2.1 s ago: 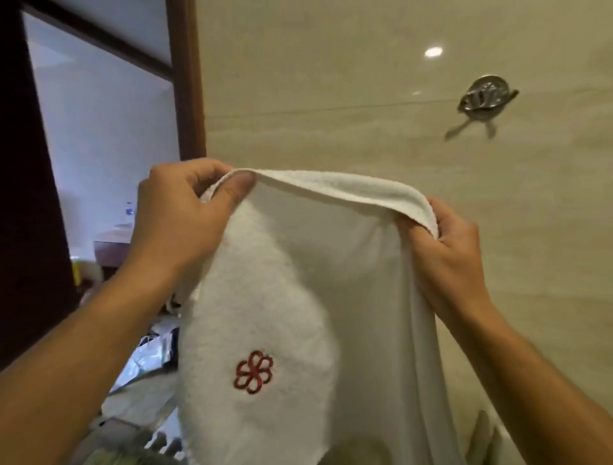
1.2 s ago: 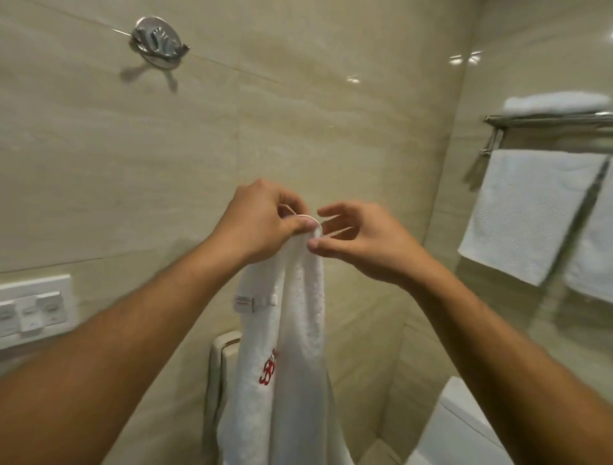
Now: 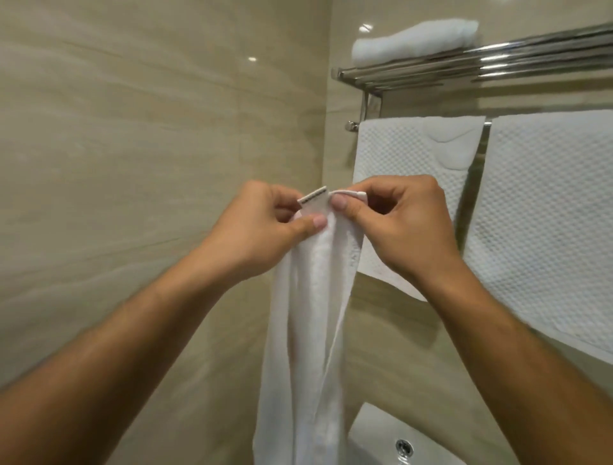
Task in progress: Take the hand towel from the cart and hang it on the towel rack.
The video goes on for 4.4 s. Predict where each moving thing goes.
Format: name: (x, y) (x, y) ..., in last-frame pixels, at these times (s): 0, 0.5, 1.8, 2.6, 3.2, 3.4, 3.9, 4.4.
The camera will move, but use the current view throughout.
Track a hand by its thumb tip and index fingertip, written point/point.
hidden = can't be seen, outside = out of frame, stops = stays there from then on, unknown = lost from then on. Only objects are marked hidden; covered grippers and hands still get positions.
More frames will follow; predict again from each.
white hand towel with red flower logo: (306, 345) (393, 325) (427, 298) (442, 277) (440, 279) (426, 273) (409, 274) (423, 277)
left hand: (320, 219)/(323, 219) (382, 232)/(383, 239) (416, 167)/(415, 164) (449, 165)/(471, 162) (456, 163)/(475, 154) (434, 143)/(458, 135) (384, 144)/(399, 143) (373, 136)/(388, 138)
right hand: (337, 192)/(334, 196) (460, 179)/(454, 188) outside/(578, 185) (452, 158)/(459, 171) (449, 149)/(469, 160) (466, 184)/(481, 180) (507, 181)/(521, 185) (557, 135)/(569, 124)

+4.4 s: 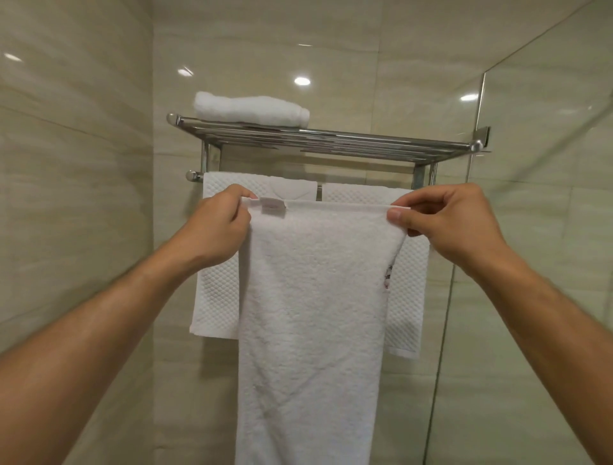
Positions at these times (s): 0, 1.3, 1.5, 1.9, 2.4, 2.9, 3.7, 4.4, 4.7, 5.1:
white hand towel with red flower logo: (312, 345) (310, 348) (316, 340) (329, 339) (338, 334) (361, 333) (367, 349) (361, 345) (354, 351) (360, 327)
left hand: (242, 200)/(256, 203) (302, 244)/(313, 242) (307, 250)/(320, 257) (310, 262)/(304, 248) (327, 277)/(321, 280) (341, 296)/(335, 318) (350, 321)/(347, 329) (352, 267)/(353, 265) (333, 311)/(338, 312) (313, 323)/(314, 346)
right hand: (387, 215)/(392, 207) (292, 206)/(309, 207) (305, 199)/(320, 199) (325, 195)/(338, 195) (325, 195)/(335, 192) (341, 193)/(352, 193) (409, 187)/(419, 191) (352, 278)/(356, 275) (359, 249)/(361, 245) (396, 217)/(398, 217)

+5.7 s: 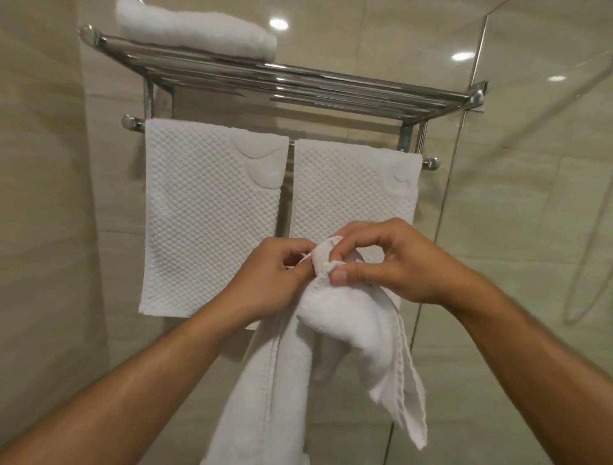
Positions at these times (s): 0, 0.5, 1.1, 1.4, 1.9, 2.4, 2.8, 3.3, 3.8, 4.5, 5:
white hand towel with red flower logo: (311, 345) (308, 344) (330, 286) (329, 310) (283, 354) (317, 358) (305, 370) (337, 335) (341, 339) (346, 336) (303, 347)
left hand: (328, 254)/(337, 263) (296, 271)/(312, 266) (238, 254)/(241, 265) (271, 211)/(271, 230) (320, 254)/(310, 263) (324, 269)/(317, 278) (300, 276)/(325, 263) (258, 280)/(257, 260) (263, 273)/(259, 265) (260, 301)/(263, 284) (255, 250)/(258, 251)
right hand: (332, 280)/(326, 269) (316, 275)/(314, 265) (403, 221)/(407, 223) (392, 227)/(399, 232) (320, 245)/(328, 254) (306, 260)/(315, 246) (321, 271)/(331, 272) (365, 226)/(373, 236) (377, 212)/(383, 218) (371, 225)/(373, 220) (392, 237)/(393, 251)

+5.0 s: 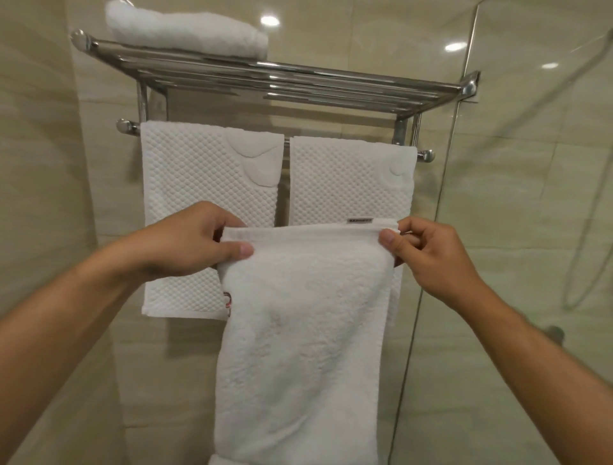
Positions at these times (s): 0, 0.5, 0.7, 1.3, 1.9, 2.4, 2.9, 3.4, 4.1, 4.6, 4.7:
white hand towel with red flower logo: (305, 340) (305, 325) (283, 353) (233, 368) (267, 332) (292, 342) (306, 325) (317, 354) (306, 343) (293, 353) (292, 348)
left hand: (253, 248)/(257, 248) (305, 223)/(304, 212) (317, 240)/(317, 228) (235, 250)/(238, 240) (217, 290)/(202, 309) (213, 323)/(208, 309) (233, 243)/(238, 247) (325, 263)/(329, 267) (287, 276)/(307, 260) (272, 282)/(288, 269) (265, 280)/(279, 266)
right hand: (388, 229)/(390, 243) (384, 230)/(385, 216) (303, 257)/(313, 238) (226, 254)/(261, 268) (342, 221)/(346, 236) (378, 245)/(383, 262) (406, 268)/(408, 278) (331, 263)/(344, 270) (341, 312)/(346, 279) (330, 305)/(371, 312) (328, 300)/(373, 305)

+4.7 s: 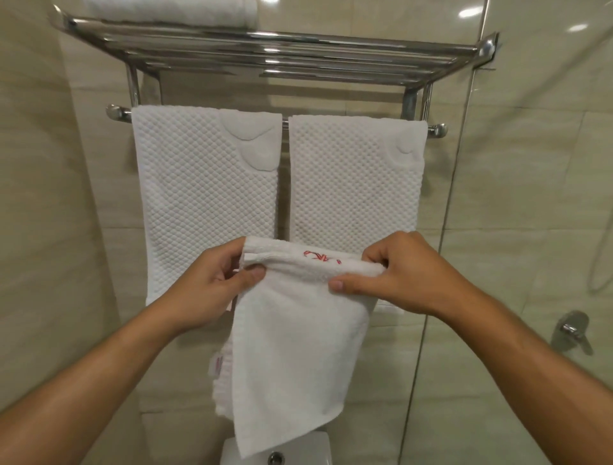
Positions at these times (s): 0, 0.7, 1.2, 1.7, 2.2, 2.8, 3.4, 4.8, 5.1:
white hand towel with red flower logo: (292, 340) (278, 281) (242, 267) (265, 244) (259, 272) (308, 260) (325, 242) outside (400, 1)
left hand: (263, 269)/(278, 254) (229, 208)/(237, 191) (171, 212)/(178, 195) (187, 264)/(193, 252) (181, 227)/(211, 220) (245, 168)/(253, 180) (296, 144)/(300, 145) (317, 35)/outside (342, 23)/(331, 15)
right hand: (329, 289)/(379, 294) (320, 301)/(322, 259) (298, 264)/(299, 251) (347, 233)/(349, 223) (340, 207)/(346, 195) (417, 185)/(427, 192) (407, 245)/(396, 219) (470, 27)/outside (454, 35)/(445, 6)

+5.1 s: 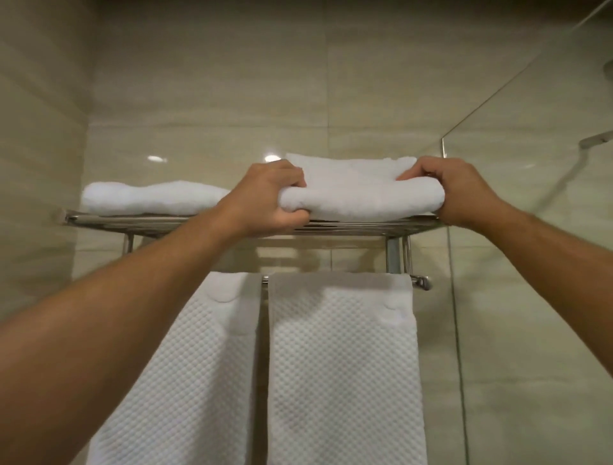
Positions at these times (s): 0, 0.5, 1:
white hand towel with red flower logo: (359, 190) (356, 201) (344, 204)
left hand: (305, 213)/(298, 203) (306, 206)/(295, 214) (292, 204)/(290, 212)
right hand: (416, 208)/(401, 188) (408, 210)/(395, 208) (378, 206)/(377, 197)

